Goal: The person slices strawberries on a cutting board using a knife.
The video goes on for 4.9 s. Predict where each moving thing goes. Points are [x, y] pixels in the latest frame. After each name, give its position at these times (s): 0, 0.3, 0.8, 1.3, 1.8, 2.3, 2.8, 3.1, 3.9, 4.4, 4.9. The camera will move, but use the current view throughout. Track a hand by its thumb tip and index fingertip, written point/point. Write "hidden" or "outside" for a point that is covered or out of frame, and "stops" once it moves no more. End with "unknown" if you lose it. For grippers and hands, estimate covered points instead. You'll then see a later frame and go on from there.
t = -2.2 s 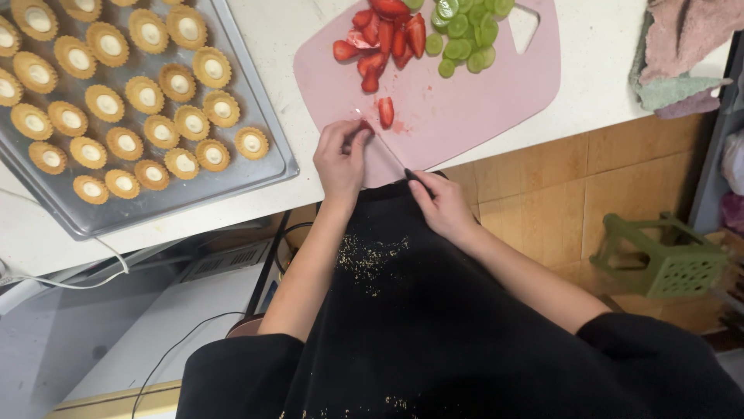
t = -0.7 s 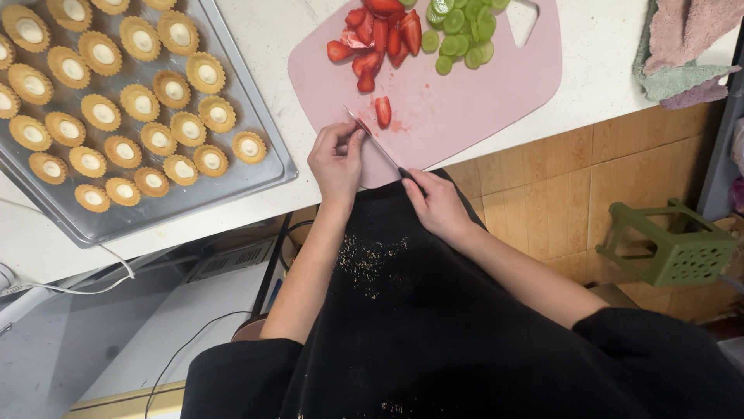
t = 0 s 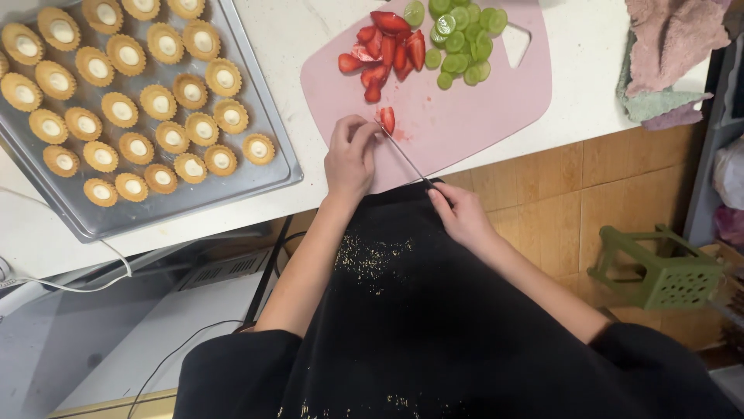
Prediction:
black-handled paring knife: [410, 164] [409, 160] [389, 149] [383, 146] [380, 144] [377, 141] [382, 147] [404, 170] [429, 158] [433, 154] [423, 149]
small strawberry piece: [377, 132] [373, 131] [358, 126] [358, 123] [357, 120] [356, 120] [357, 119] [352, 121] [360, 121] [365, 121] [366, 132]
left hand: [372, 137]/[377, 127] [366, 137]/[370, 113] [362, 130]/[356, 121] [359, 129]/[355, 120] [358, 126]/[355, 121] [358, 125]/[356, 120] [358, 124]/[355, 120] [356, 126]/[354, 121] [384, 113]/[386, 110] [362, 129]/[360, 112] [368, 130]/[362, 124]
right hand: [432, 192]/[430, 188] [432, 187]/[431, 179] [411, 178]/[408, 173] [404, 176]/[402, 170] [401, 173]/[400, 165] [398, 171]/[397, 165] [404, 176]/[402, 171] [425, 193]/[422, 186] [455, 184]/[454, 172] [457, 181]/[452, 175] [447, 178]/[439, 179]

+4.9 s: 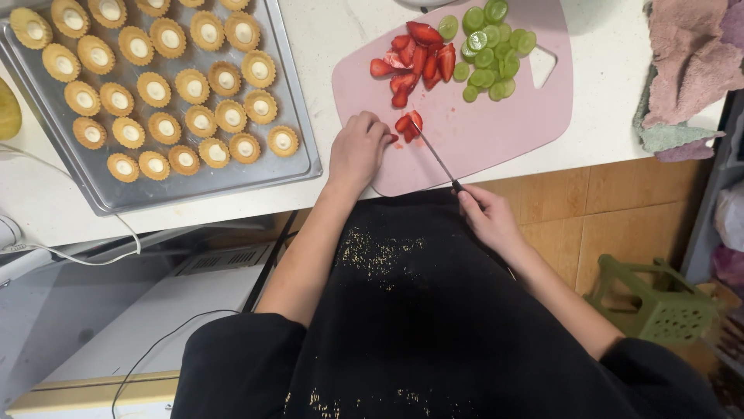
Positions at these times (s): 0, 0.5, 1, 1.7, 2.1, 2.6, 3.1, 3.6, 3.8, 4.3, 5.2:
black-handled paring knife: [441, 163] [463, 155] [498, 158] [506, 156] [513, 133] [592, 131] [610, 125] [506, 146] [448, 158] [398, 159] [406, 163]
small strawberry piece: [391, 139] [385, 154] outside outside outside outside outside outside hidden hidden hidden
small bunch of strawberry slices: [408, 126] [408, 126] [408, 126] [418, 132] [407, 105] hidden hidden hidden [413, 101] stops
red strawberry: hidden hidden outside outside outside [507, 24] [463, 88] [427, 141] [391, 150] [374, 139] [371, 131]
leafy strawberry top: hidden hidden hidden hidden hidden hidden hidden [439, 136] [401, 148] [385, 133] [382, 127]
left hand: [391, 138]/[387, 132] [386, 154]/[384, 146] outside [421, 155]/[426, 126] [404, 113]/[417, 94] outside outside [438, 148]/[434, 121] [399, 157]/[389, 135] [382, 147]/[371, 135] [377, 139]/[366, 125]
right hand: [461, 193]/[452, 194] [482, 193]/[472, 192] [508, 202]/[496, 199] [509, 202]/[500, 196] [523, 180]/[512, 174] [601, 179]/[583, 176] [615, 171]/[594, 170] [530, 185]/[514, 185] [475, 189]/[463, 189] [421, 186]/[417, 181] [428, 191]/[425, 184]

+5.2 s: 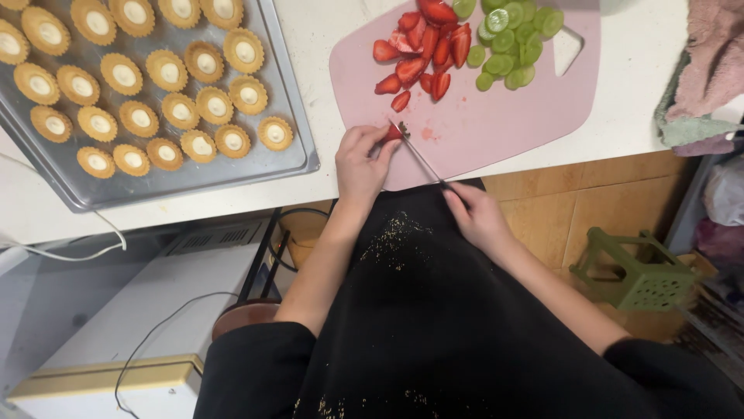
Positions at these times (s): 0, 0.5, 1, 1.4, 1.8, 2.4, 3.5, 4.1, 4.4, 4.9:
black-handled paring knife: [425, 164] [468, 195] [482, 184] [468, 171] [432, 169] [416, 171] [436, 192] [506, 185] [524, 184] [479, 191]
red strawberry: [392, 133] [397, 150] [401, 167] [401, 167] [395, 153] [396, 152] [395, 151] [413, 196] stops
leafy strawberry top: [403, 129] [422, 162] outside hidden hidden hidden hidden hidden hidden hidden
thin strawberry end slice: hidden hidden hidden hidden hidden hidden [415, 161] [495, 88] outside hidden
left hand: [398, 142]/[387, 127] [434, 181]/[440, 167] outside [380, 141]/[386, 120] [401, 163]/[392, 148] [396, 157]/[390, 148] [398, 157]/[391, 141] [515, 85]/[512, 78] outside outside
right hand: [448, 194]/[445, 186] [495, 226]/[500, 210] [505, 224]/[506, 211] [487, 207]/[482, 196] [454, 203]/[446, 198] [435, 204]/[431, 198] [458, 223]/[455, 212] [521, 228]/[523, 214] [533, 227]/[534, 214] [494, 223]/[491, 213]

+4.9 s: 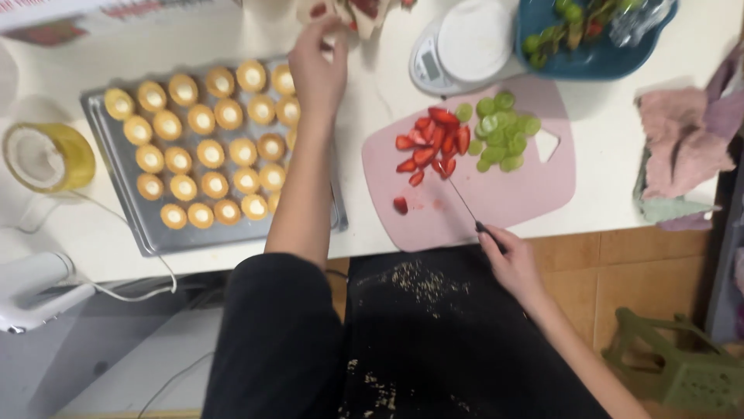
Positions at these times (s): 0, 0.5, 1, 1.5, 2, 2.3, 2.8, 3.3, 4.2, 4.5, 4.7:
black-handled paring knife: [467, 207] [409, 197] [405, 203] [405, 201] [398, 195] [433, 219] [397, 192] [397, 194] [415, 215] [422, 204] [403, 195]
red strawberry: [400, 205] [386, 174] [390, 173] [389, 172] [387, 172] [384, 172] [384, 172] [386, 171] [380, 172] stops
left hand: [343, 43]/[339, 27] [390, 184]/[383, 171] [386, 182]/[381, 175] stops
right hand: [482, 235]/[480, 228] [430, 224]/[418, 226] [425, 228]/[421, 223] [425, 227]/[422, 222] [419, 221]/[418, 214] [451, 241]/[446, 238] [418, 217]/[413, 217] [416, 218]/[413, 214] [441, 239]/[440, 234] [442, 231]/[434, 236] [429, 217]/[429, 232]

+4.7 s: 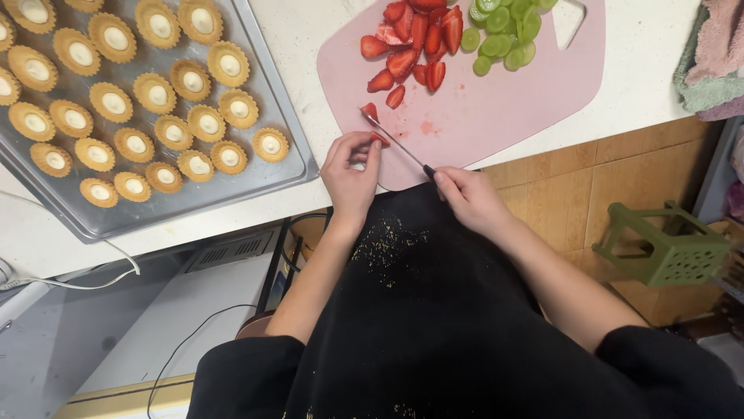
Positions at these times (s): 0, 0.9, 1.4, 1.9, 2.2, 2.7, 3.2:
black-handled paring knife: [406, 150] [397, 159] [396, 158] [395, 158] [391, 152] [413, 168] [433, 155]
left hand: [377, 141]/[371, 136] [374, 142]/[368, 140] [373, 141]/[368, 141] [374, 141]/[368, 141] [373, 141]/[368, 139] [375, 139]/[370, 139] [377, 142]/[368, 116]
right hand: [439, 175]/[439, 190] [426, 185]/[422, 179] [424, 185]/[422, 177] [422, 184]/[420, 176] [419, 181]/[418, 172] [445, 195]/[444, 187] [462, 187]/[453, 194]

